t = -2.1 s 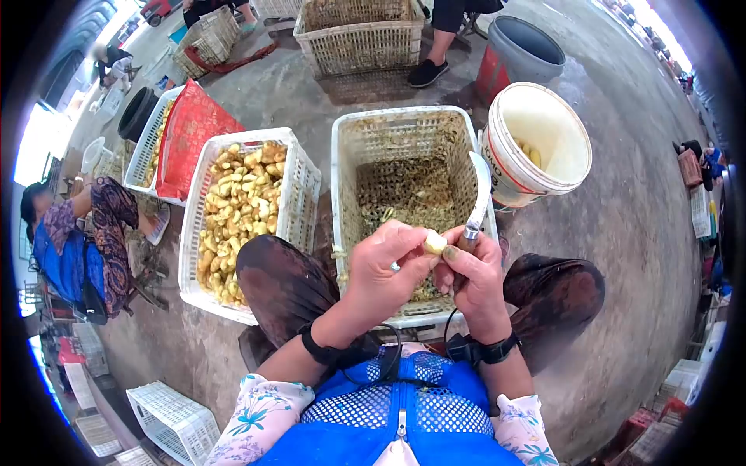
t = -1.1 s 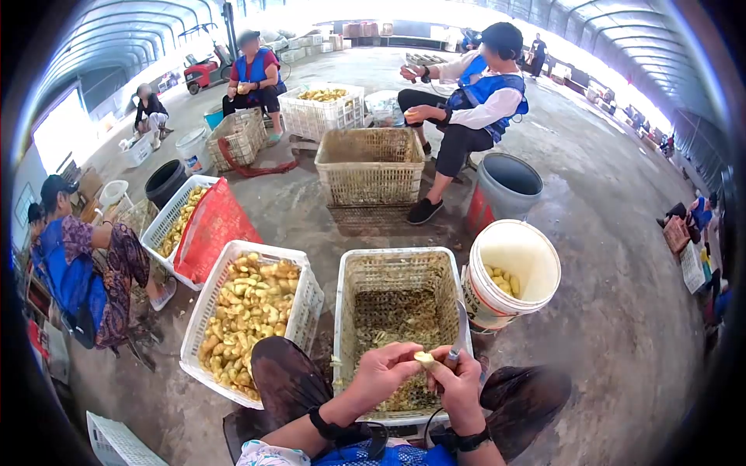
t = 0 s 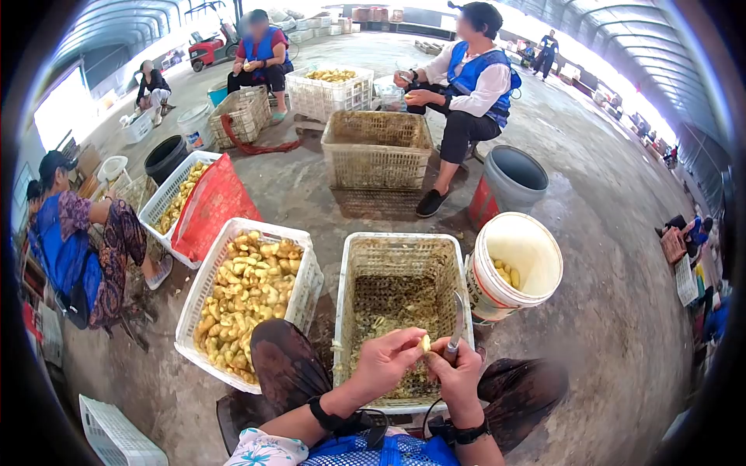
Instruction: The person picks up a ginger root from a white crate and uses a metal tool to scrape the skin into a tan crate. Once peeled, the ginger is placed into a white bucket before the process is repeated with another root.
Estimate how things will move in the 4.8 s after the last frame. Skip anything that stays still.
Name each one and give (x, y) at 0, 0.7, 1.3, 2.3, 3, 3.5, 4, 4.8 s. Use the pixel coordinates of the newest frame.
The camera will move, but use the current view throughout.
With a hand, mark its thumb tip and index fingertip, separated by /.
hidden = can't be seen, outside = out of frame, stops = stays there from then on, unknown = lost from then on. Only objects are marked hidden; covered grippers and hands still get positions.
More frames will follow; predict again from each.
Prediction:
small peeled ginger piece: (425, 344) (422, 345) (422, 348) (420, 356) (415, 361) (420, 364) (417, 357) (375, 334)
curved knife with dark handle: (455, 338) (451, 339) (451, 342) (445, 341) (446, 343) (454, 346) (448, 343) (426, 354)
left hand: (420, 350)/(423, 332) (417, 355)/(421, 337) (418, 359)/(425, 337) (413, 357)/(421, 351) (412, 367)/(419, 354) (414, 369)/(421, 359) (412, 362)/(419, 342) (373, 344)/(381, 320)
right hand: (428, 353)/(433, 350) (426, 354)/(429, 353) (426, 356)/(429, 356) (428, 357)/(433, 346) (423, 361)/(426, 359) (430, 362)/(431, 362) (426, 356)/(426, 362) (420, 371)/(418, 363)

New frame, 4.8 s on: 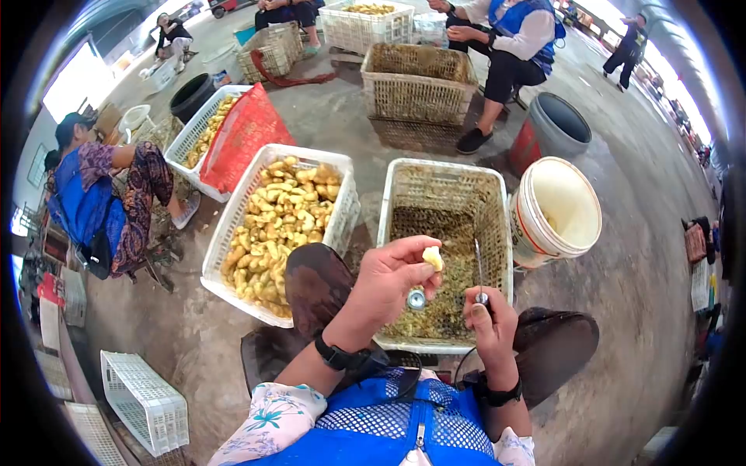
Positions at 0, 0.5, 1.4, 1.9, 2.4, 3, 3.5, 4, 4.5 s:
curved knife with dark handle: (480, 285) (480, 291) (496, 251) (457, 273) (460, 261) (463, 204) (492, 181) (491, 180) (495, 185)
left hand: (430, 268)/(440, 242) (435, 271)/(440, 247) (330, 132)/(336, 123) (233, 246)/(237, 243) (241, 265)/(244, 262) (258, 262)/(261, 259) (261, 260)/(263, 258) (260, 267)/(262, 266) (259, 270)/(261, 271)
right hand: (474, 304)/(469, 295) (477, 309)/(469, 300) (490, 268)/(487, 257) (453, 281)/(453, 281) (460, 274)/(463, 268) (466, 219)/(469, 208) (497, 198)/(500, 188) (497, 198)/(501, 185) (443, 252)/(445, 249)

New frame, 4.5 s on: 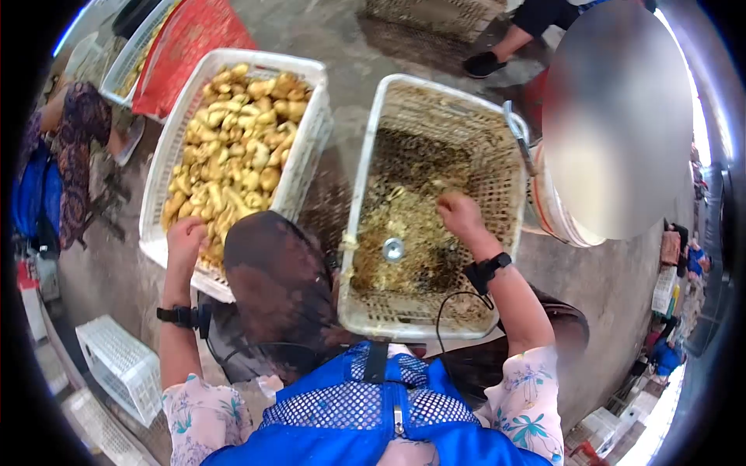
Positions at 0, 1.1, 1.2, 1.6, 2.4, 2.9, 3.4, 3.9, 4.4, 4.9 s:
round metal scraper: (393, 249) (414, 251) (417, 247) (418, 258) (407, 297) (406, 305) (360, 316) (473, 293) (482, 291) (428, 331)
long knobby ginger root: hidden (238, 206) (238, 206) (238, 206) (238, 206) (230, 215) (262, 264) (411, 284) (410, 288) (384, 296)
left hand: (201, 226)/(204, 226) (189, 248)/(183, 235) (215, 259)/(209, 242) (228, 231)/(214, 213) (223, 226)/(218, 221) (226, 225)/(225, 225) (189, 294)/(229, 254) (406, 347)/(419, 271) (406, 339)/(419, 276) (387, 333)/(402, 284)
right hand: (437, 207)/(439, 203) (417, 257)/(415, 250) (418, 253)/(417, 248) (419, 262)/(417, 260) (407, 305)/(410, 294) (411, 311)/(412, 299) (359, 319)/(356, 306) (470, 300)/(476, 281) (482, 295)/(488, 284) (436, 328)/(441, 317)

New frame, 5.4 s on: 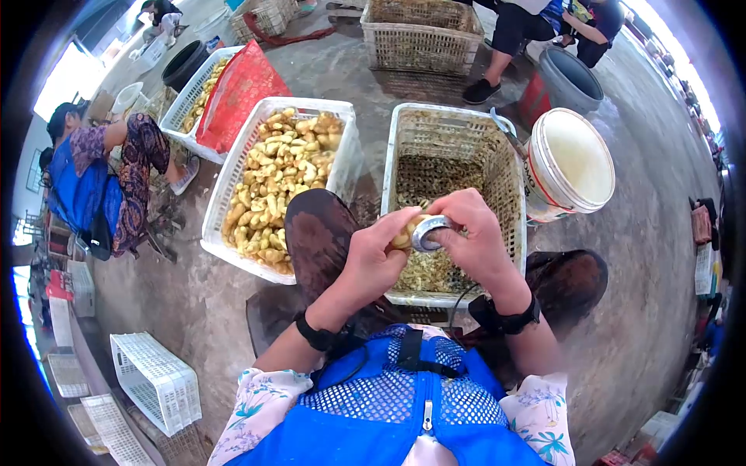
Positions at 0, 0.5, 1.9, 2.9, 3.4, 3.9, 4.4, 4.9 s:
round metal scraper: (432, 233) (460, 223) (439, 231) (450, 222) (453, 218) (444, 228) (456, 211) (432, 227)
long knobby ginger root: (406, 233) (417, 238) (404, 240) (402, 242) (409, 245) (403, 244) (409, 213) (405, 220)
left hand: (404, 251)/(415, 208) (412, 260)/(416, 227) (398, 260)/(402, 229) (399, 264)/(401, 233) (405, 267)/(408, 235) (406, 263)/(407, 235) (407, 245)/(406, 205) (391, 244)/(397, 207)
right hand: (434, 233)/(434, 216) (454, 225)/(453, 213) (435, 228)/(441, 227) (449, 223)/(455, 222) (448, 218)/(454, 219) (438, 226)/(437, 215) (456, 211)/(452, 195) (432, 224)/(431, 212)

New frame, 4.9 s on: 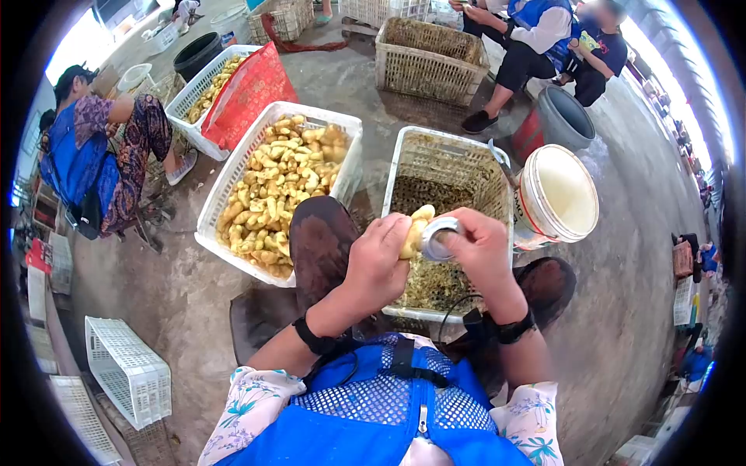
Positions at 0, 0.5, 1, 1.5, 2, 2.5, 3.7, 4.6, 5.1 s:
round metal scraper: (441, 239) (452, 238) (439, 242) (429, 243) (428, 242) (442, 234) (435, 242) (449, 239) (461, 227)
long knobby ginger root: (415, 232) (419, 242) (411, 242) (403, 239) (403, 246) (406, 246) (404, 242) (410, 250) (413, 244)
left hand: (401, 252)/(412, 218) (398, 261)/(415, 228) (401, 261)/(411, 228) (412, 259)/(415, 226) (405, 260)/(410, 224) (407, 266)/(411, 228) (408, 256)/(417, 229) (411, 268)/(422, 242) (413, 267)/(421, 244)
right hand: (441, 237)/(441, 226) (449, 239)/(448, 230) (440, 240)/(438, 230) (429, 239)/(433, 232) (429, 239)/(431, 234) (443, 231)/(448, 238) (437, 239)/(449, 244) (447, 238)/(440, 226) (457, 229)/(460, 223)

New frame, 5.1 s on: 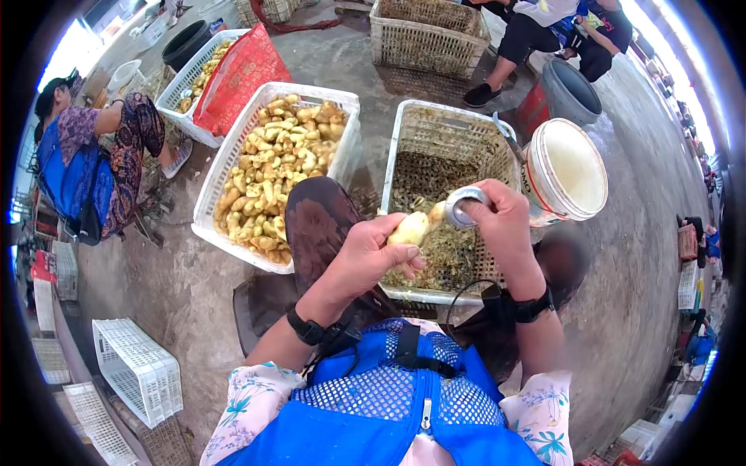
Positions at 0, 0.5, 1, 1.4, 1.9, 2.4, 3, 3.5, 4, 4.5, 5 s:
round metal scraper: (467, 207) (450, 216) (441, 221) (442, 227) (444, 227) (451, 229) (448, 232) (451, 233) (465, 219) (444, 231) (472, 207)
long knobby ginger root: (415, 227) (412, 226) (408, 233) (413, 218) (410, 236) (415, 236) (410, 234) (408, 237) (391, 246) stops
left hand: (416, 252)/(424, 227) (409, 247)/(416, 222) (408, 249)/(413, 227) (414, 243)/(412, 205) (416, 264)/(419, 218) (415, 265)/(417, 240) (405, 252)/(405, 220) (409, 260)/(407, 240) (392, 250)/(401, 241) (392, 239)/(407, 234) (382, 229)/(401, 229)
right hand: (463, 210)/(466, 202) (449, 214)/(452, 204) (444, 213)/(447, 209) (444, 228)/(453, 220) (447, 223)/(451, 218) (450, 227)/(448, 216) (448, 231)/(444, 217) (451, 233)/(452, 225) (463, 218)/(465, 215) (445, 225)/(443, 215) (475, 204)/(471, 198)

